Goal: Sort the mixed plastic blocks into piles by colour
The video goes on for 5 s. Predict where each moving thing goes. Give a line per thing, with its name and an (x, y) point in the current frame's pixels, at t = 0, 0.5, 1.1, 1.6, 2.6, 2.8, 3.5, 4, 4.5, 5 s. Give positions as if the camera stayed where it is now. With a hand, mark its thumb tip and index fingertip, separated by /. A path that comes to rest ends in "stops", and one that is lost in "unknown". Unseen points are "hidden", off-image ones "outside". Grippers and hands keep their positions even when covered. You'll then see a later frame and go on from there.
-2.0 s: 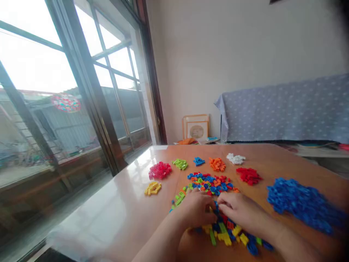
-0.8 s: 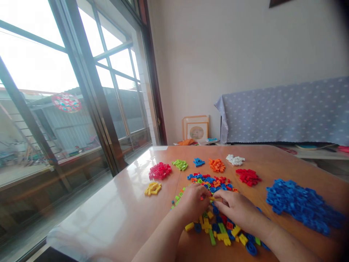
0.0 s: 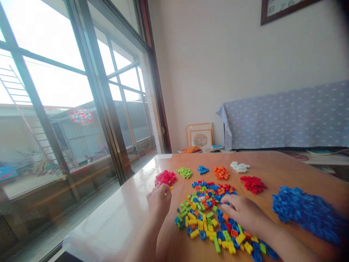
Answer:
yellow block: (171, 188) (163, 194) (164, 194) hidden hidden hidden hidden hidden hidden hidden
left hand: (168, 191)/(169, 191) (160, 197)/(160, 197) (164, 197)/(165, 194) (191, 207)/(194, 206) (181, 200)/(183, 200) (172, 200)/(173, 202) (164, 195)/(167, 192) (170, 199)/(173, 197) (162, 193)/(165, 192) (174, 196)/(175, 196)

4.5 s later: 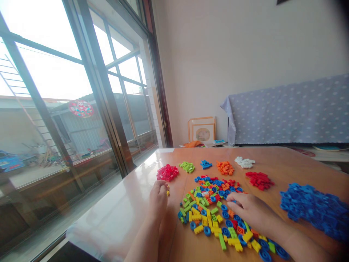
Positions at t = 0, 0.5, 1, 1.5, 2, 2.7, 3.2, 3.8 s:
pile of mixed-colour blocks: (217, 212) (217, 212) (218, 204) (216, 203) stops
left hand: (165, 187)/(168, 186) (177, 191)/(178, 191) (187, 198)/(191, 197) (197, 202)/(199, 202) (209, 220)/(212, 215) (209, 215)/(214, 214) (190, 188)/(192, 191) (154, 179)/(156, 180)
right hand: (230, 203)/(231, 207) (231, 203)/(232, 209) (220, 238)/(218, 227) (226, 213)/(222, 209) (226, 209)/(223, 207) (224, 210)/(221, 209) (225, 208)/(222, 208) (227, 207)/(225, 209)

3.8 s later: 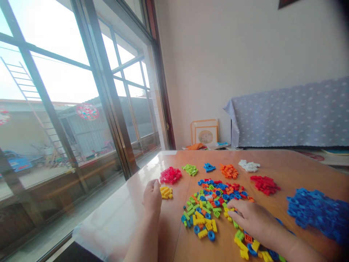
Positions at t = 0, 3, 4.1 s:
left hand: (158, 182)/(159, 182) (153, 182)/(153, 183) (207, 185)/(204, 184)
right hand: (231, 211)/(230, 213) (233, 211)/(232, 214) (252, 219)/(242, 200)

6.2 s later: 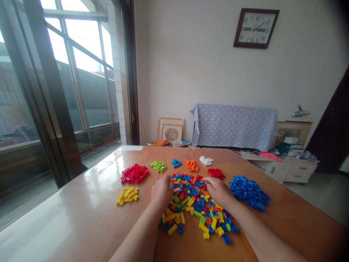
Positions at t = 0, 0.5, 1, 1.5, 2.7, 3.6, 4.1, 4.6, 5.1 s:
blue ring block: hidden hidden hidden hidden hidden hidden (205, 185) (244, 180) (235, 190)
left hand: (172, 178)/(171, 185) (169, 180)/(170, 186) (170, 180)/(170, 185) (171, 180)/(170, 185) (171, 181)/(170, 183) (173, 185)/(174, 187) (174, 184)/(175, 185) stops
right hand: (209, 185)/(203, 180) (202, 183)/(194, 173) (200, 179)/(196, 178) (198, 181)/(197, 181) (197, 167)/(197, 167) (193, 189)/(190, 187) (208, 185)/(204, 184) (245, 179)/(243, 179) (239, 194)/(235, 190)

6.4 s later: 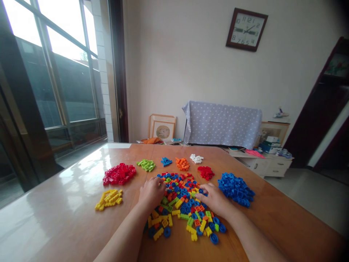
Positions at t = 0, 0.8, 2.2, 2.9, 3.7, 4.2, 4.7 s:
pile of mixed-colour blocks: (184, 202) (180, 202) (178, 201) stops
left hand: (165, 183)/(164, 185) (160, 184)/(161, 184) (155, 171)/(159, 178) (150, 171)/(153, 174) (155, 174)/(158, 178) (148, 186)/(149, 188) (151, 199)/(150, 199)
right hand: (197, 195)/(199, 189) (195, 237)/(193, 200) unknown

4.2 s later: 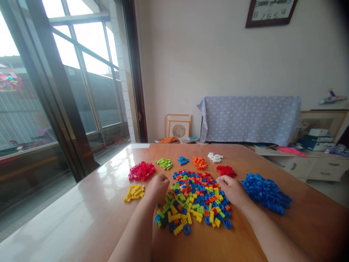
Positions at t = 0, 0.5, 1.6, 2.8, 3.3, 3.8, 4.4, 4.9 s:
lime green block: hidden (175, 196) hidden hidden hidden (164, 160) (168, 163) (168, 163)
left hand: (166, 182)/(168, 184) (170, 195)/(169, 194) (164, 175)/(164, 172) (170, 171)/(170, 173) (169, 169)/(169, 170) (166, 161)/(163, 159) (165, 167)/(166, 166) (168, 169)/(170, 170)

